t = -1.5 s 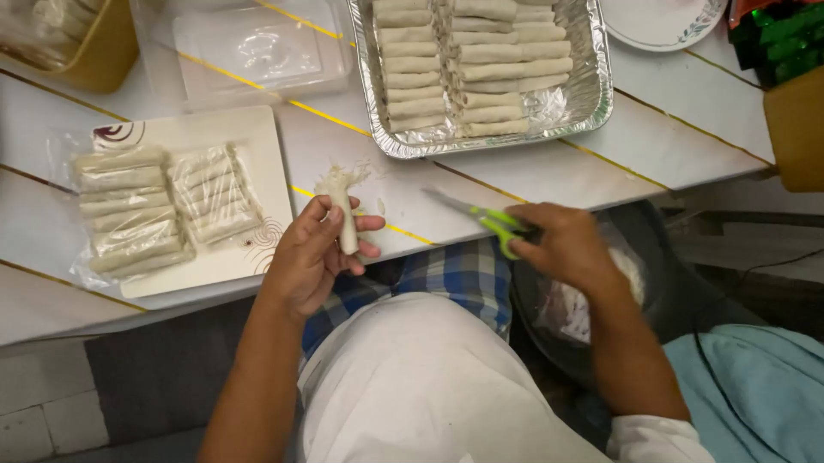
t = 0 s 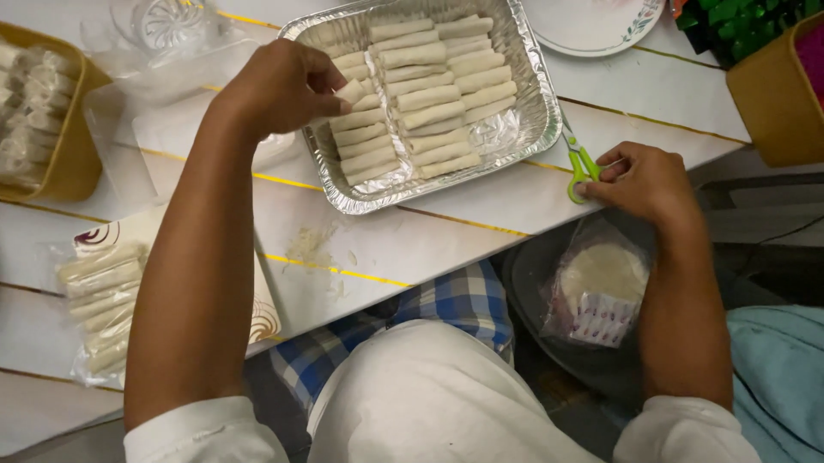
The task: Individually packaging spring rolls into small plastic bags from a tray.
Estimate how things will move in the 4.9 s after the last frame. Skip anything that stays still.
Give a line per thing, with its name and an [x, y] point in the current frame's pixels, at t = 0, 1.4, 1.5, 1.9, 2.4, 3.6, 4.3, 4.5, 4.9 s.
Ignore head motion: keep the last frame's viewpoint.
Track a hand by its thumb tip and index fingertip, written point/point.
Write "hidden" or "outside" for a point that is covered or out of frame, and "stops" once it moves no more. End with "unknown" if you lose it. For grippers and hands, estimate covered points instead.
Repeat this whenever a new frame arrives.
uncooked spring roll: [339, 102] [346, 60] [346, 58] [339, 59] stops
left hand: [344, 111]/[336, 94] [335, 55]/[349, 51] [333, 42]/[348, 44] [298, 24]/[319, 24] [302, 33]/[327, 32] [328, 67]/[336, 53] [312, 30]/[325, 28] [314, 60]/[312, 30] [120, 88]/[100, 76]
right hand: [578, 191]/[601, 173] [503, 183]/[512, 177] stops

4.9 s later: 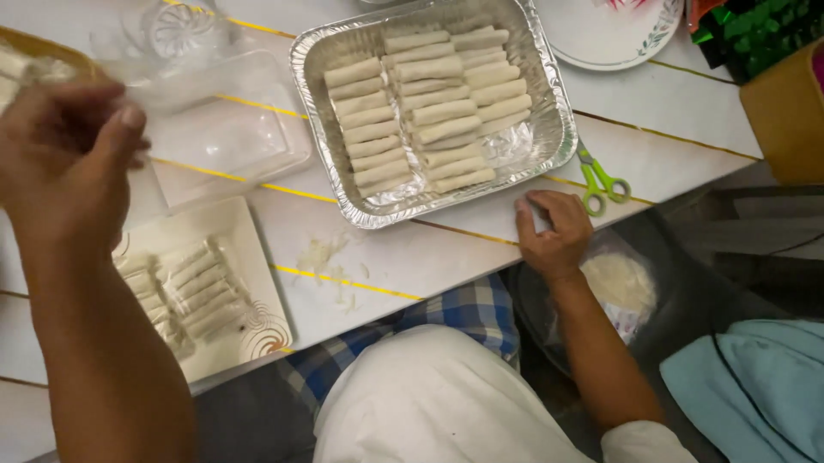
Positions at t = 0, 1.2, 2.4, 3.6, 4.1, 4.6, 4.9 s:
small clear plastic bag: hidden hidden hidden [394, 310] [381, 329] [384, 317] [377, 320]
right hand: [523, 201]/[528, 197] outside unknown

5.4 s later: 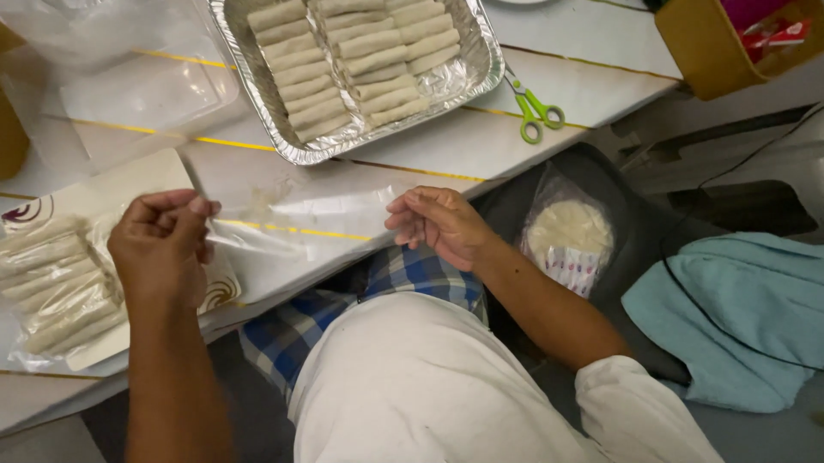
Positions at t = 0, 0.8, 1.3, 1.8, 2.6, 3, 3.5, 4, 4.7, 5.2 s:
small clear plastic bag: [303, 225] [335, 262] [349, 289] [330, 281] [337, 295] [344, 298] [348, 298] [342, 299] stops
left hand: [203, 201]/[191, 201] [289, 216]/[288, 217] [311, 259]/[305, 232] [298, 241]/[315, 268] [306, 262]/[317, 276] [320, 257]/[323, 297] [327, 260]/[331, 290] [318, 262]/[328, 275] [307, 253]/[321, 285] [317, 267]/[323, 273]
right hand: [408, 198]/[392, 211] [369, 244]/[373, 184] [330, 224]/[333, 240] [332, 248]/[336, 270] [335, 270]/[334, 273] [338, 267]/[345, 282] [340, 265]/[356, 288] [342, 271]/[350, 284] [342, 279]/[346, 283] [344, 270]/[336, 271]

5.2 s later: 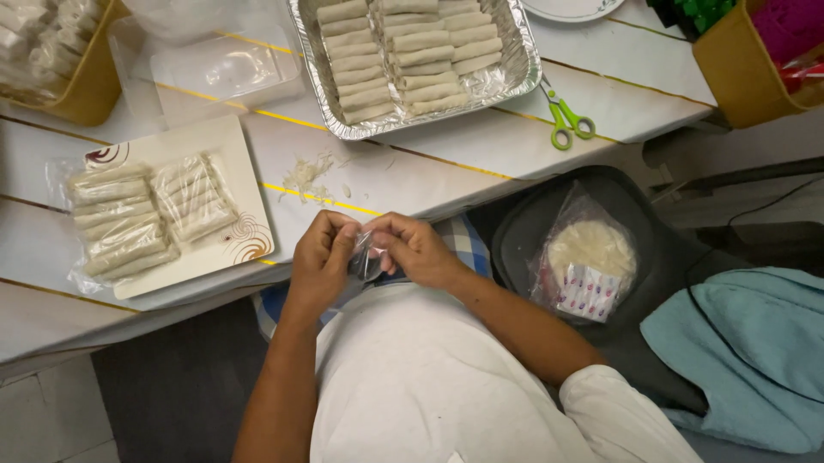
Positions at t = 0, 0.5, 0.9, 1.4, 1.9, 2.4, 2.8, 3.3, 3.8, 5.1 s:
small clear plastic bag: [366, 261] [366, 266] [368, 270] [366, 261] [376, 274] [374, 276] [365, 278] [366, 278] [371, 276] [376, 276]
left hand: [352, 226]/[356, 234] [357, 220]/[354, 252] [352, 216]/[353, 254] [354, 231]/[356, 233] [366, 232]/[363, 264] [359, 238]/[361, 242] [347, 238]/[352, 253] [347, 241]/[352, 270] [356, 248]/[361, 243] [359, 245]/[365, 265]
right hand: [376, 235]/[367, 236] [372, 240]/[372, 252] [373, 241]/[382, 256] [381, 231]/[374, 237] [375, 242]/[380, 260] [375, 241]/[385, 257] [369, 253]/[365, 251] [366, 248]/[372, 265] [370, 239]/[378, 259] [370, 237]/[374, 250]

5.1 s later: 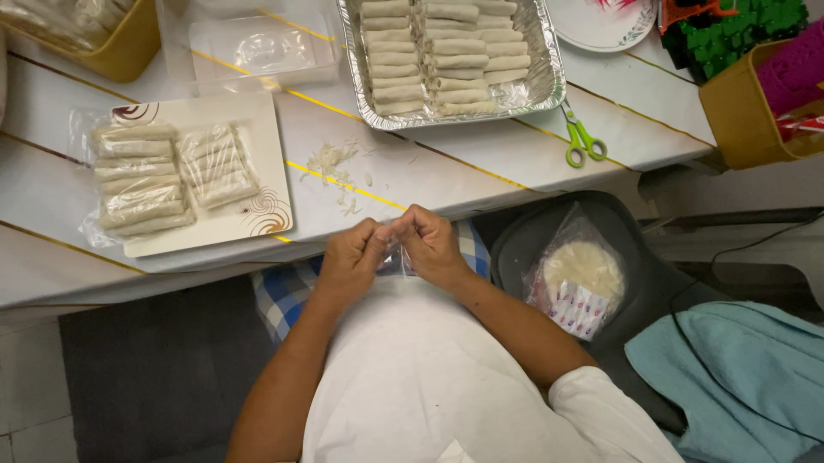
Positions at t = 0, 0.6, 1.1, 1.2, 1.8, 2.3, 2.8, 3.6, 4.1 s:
small clear plastic bag: [395, 260] [381, 256] [386, 254] [386, 252] [386, 253] [385, 256] [392, 255] [389, 249] [384, 246]
left hand: [383, 227]/[385, 249] [371, 216]/[369, 236] [376, 218]/[362, 259] [376, 219]/[366, 256] [366, 216]/[375, 227] [374, 220]/[374, 246] [383, 226]/[383, 238] [377, 223]/[379, 234] [367, 212]/[370, 222]
right hand: [395, 221]/[395, 235] [389, 227]/[388, 240] [390, 221]/[392, 237] [392, 220]/[396, 237] [394, 222]/[393, 229] [387, 228]/[386, 231] [391, 223]/[386, 223] stops

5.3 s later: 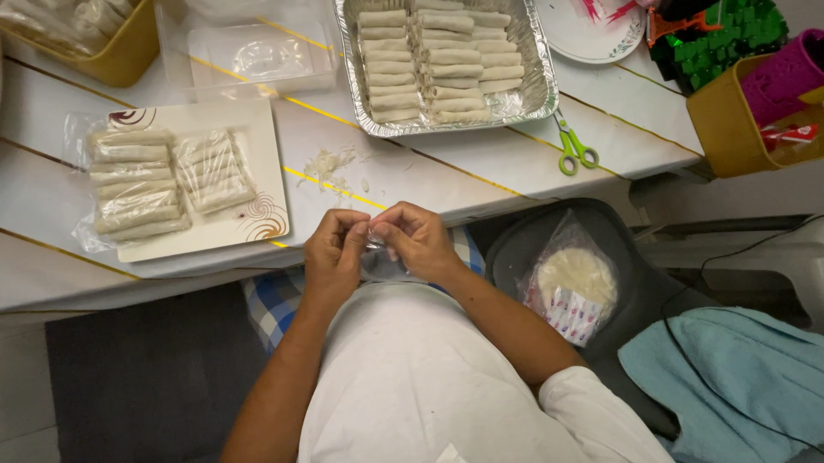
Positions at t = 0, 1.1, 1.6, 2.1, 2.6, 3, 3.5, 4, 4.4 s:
small clear plastic bag: [377, 257] [386, 259] [381, 261] [377, 260] [383, 260] [387, 258] [380, 256] [369, 240] [384, 250]
left hand: [361, 220]/[366, 223] [374, 228]/[373, 229] [359, 219]/[366, 254] [376, 230]/[364, 211] [367, 219]/[372, 250] [372, 225]/[375, 236] [357, 214]/[363, 236] [357, 220]/[337, 214] [378, 227]/[366, 216]
right hand: [377, 228]/[373, 227] [384, 220]/[389, 240] [386, 217]/[388, 243] [379, 219]/[371, 226] [390, 220]/[387, 249] [384, 219]/[388, 234] [381, 229]/[383, 240] [389, 211]/[393, 217] [378, 225]/[386, 221]

